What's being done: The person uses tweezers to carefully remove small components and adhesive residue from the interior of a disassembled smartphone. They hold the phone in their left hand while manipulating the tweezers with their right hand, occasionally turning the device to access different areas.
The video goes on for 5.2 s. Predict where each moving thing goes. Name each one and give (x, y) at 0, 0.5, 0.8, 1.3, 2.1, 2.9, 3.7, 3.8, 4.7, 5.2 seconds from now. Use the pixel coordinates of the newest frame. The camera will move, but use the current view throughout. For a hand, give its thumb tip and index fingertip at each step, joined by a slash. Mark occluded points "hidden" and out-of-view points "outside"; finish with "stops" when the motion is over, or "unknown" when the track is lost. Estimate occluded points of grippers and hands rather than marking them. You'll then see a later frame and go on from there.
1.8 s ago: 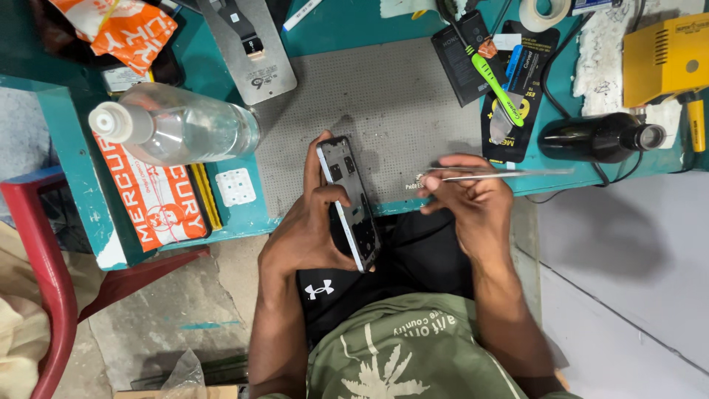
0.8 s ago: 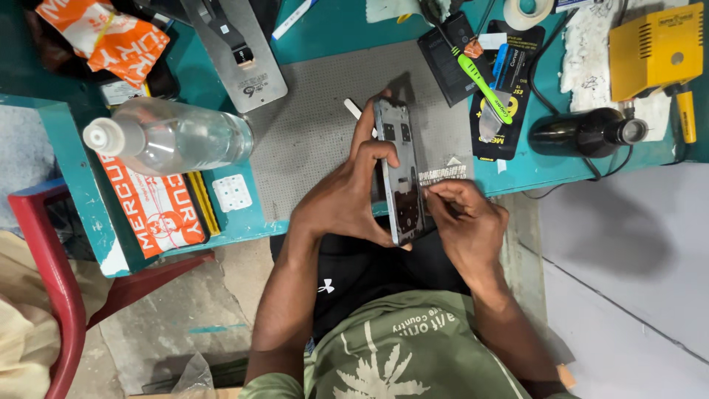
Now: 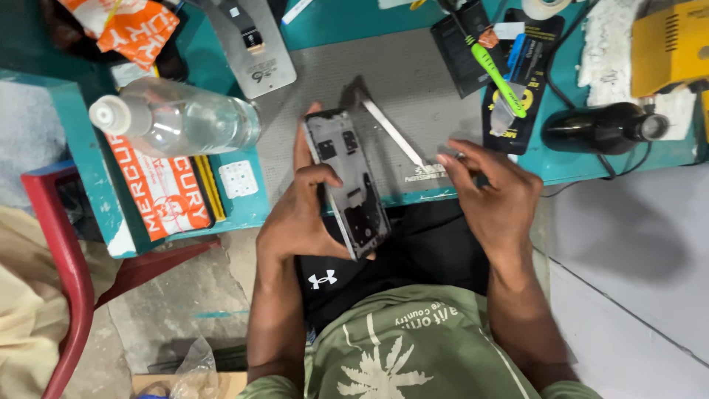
disassembled smartphone frame: (347, 183) (330, 187) (335, 187) (331, 197) (332, 198) (330, 197) stops
metal tweezers: (390, 130) (434, 128) (445, 162) (431, 170) (391, 150) (383, 102) (384, 108) (389, 109) (376, 106) (378, 110)
left hand: (370, 256)/(334, 171) (355, 246)/(330, 175) (359, 249)/(328, 177) (355, 263)/(322, 185) (352, 263)/(325, 186) stops
right hand: (438, 156)/(452, 135) (420, 140)/(436, 127) (408, 161)/(420, 138) (393, 165)/(397, 142) (357, 151)/(361, 129) (357, 111)/(351, 109) (356, 116)/(345, 106) (358, 117)/(348, 107) (351, 123)/(346, 109) (349, 119)/(347, 108)

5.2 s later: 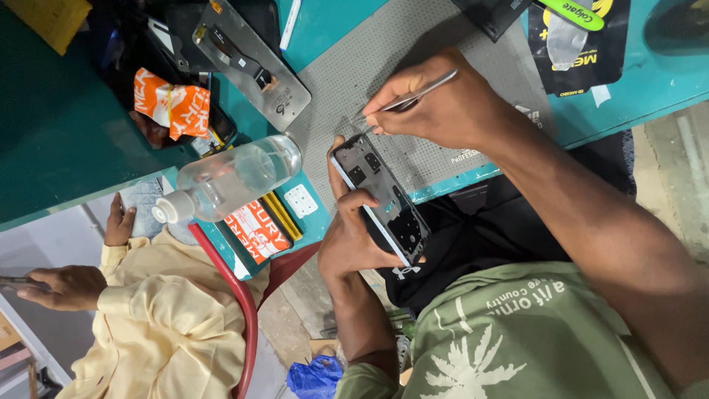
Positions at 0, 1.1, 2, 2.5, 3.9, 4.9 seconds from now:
disassembled smartphone frame: (380, 199) (376, 201) (372, 194) (374, 190) (371, 188) (364, 177)
metal tweezers: (405, 99) (420, 142) (444, 185) (449, 235) (438, 246) (406, 195)
left hand: (421, 263)/(366, 197) (420, 260)/(365, 197) (416, 250)/(353, 192) (418, 248)/(355, 193) (419, 241)/(359, 185) (412, 234)/(355, 173)
right hand: (373, 125)/(370, 110) (388, 154)/(386, 143) (408, 185)/(409, 171) (431, 231)/(421, 197) (427, 231)/(420, 202) (395, 189)/(382, 152)

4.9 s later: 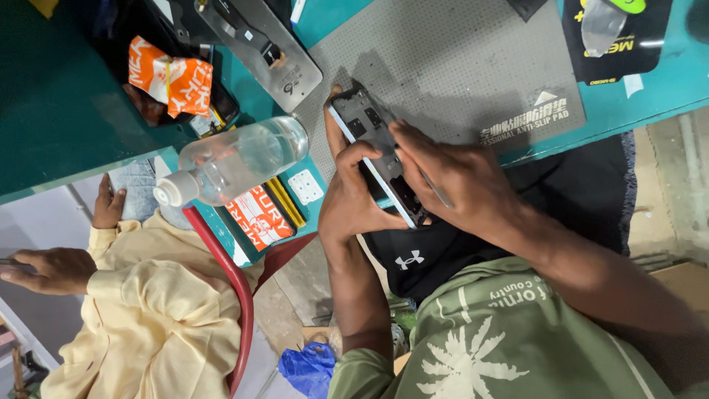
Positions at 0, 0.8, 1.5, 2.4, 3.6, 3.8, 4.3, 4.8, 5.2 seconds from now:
disassembled smartphone frame: (378, 155) (380, 160) (378, 157) (369, 130) stops
metal tweezers: (423, 174) (466, 228) (486, 219) (478, 198) (469, 201) (472, 198) (470, 198) (467, 197) (470, 190)
left hand: (424, 217)/(369, 150) (424, 218)/(366, 155) (426, 218)/(363, 150) (420, 194)/(353, 117) (424, 191)/(354, 119) (423, 192)/(353, 118) (423, 189)/(352, 116) stops
right hand: (411, 167)/(401, 127) (444, 212)/(435, 176) (475, 223)/(466, 191) (468, 198)/(462, 174) (453, 194)/(450, 167) (458, 196)/(454, 168) (458, 196)/(454, 171) (455, 193)/(451, 167) (454, 185)/(450, 158)

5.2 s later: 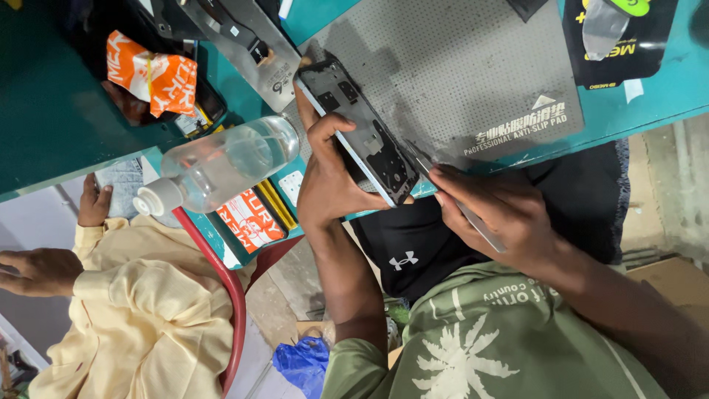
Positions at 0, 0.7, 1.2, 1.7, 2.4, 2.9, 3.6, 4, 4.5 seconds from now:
metal tweezers: (459, 203) (448, 239) (447, 232) (439, 194) (480, 65) (467, 62) (487, 85) stops
left hand: (412, 194)/(339, 121) (412, 191)/(343, 121) (408, 187)/(353, 113) (416, 190)/(350, 115) (414, 190)/(349, 109) (416, 186)/(349, 101) stops
right hand: (443, 195)/(439, 169) (435, 204)/(429, 179) (434, 193)/(432, 168) (419, 166)/(418, 142) (442, 128)/(459, 53) (475, 149)/(476, 121) (489, 145)/(490, 119) (513, 154)/(511, 134) (520, 171)/(501, 135)

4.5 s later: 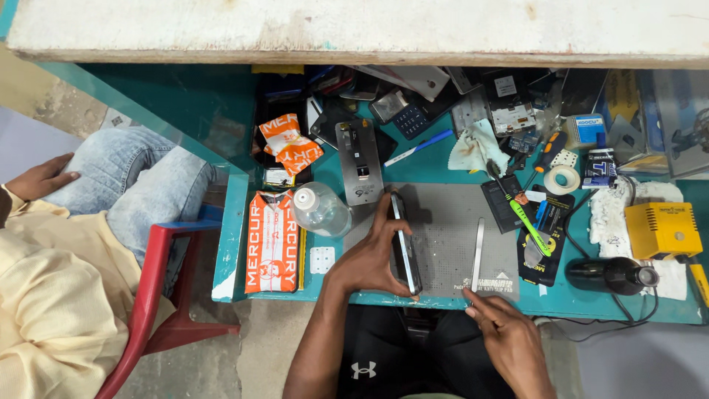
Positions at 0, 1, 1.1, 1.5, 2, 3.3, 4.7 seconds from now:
metal tweezers: (477, 256) (477, 256) (477, 256) (476, 251) (497, 254) (464, 300) (473, 299)
right hand: (473, 313)/(467, 288) (491, 274)/(491, 262) (489, 273)/(493, 259) (469, 271)/(490, 267) (491, 259)/(495, 254) (448, 294)/(454, 277) (461, 290)/(466, 272)

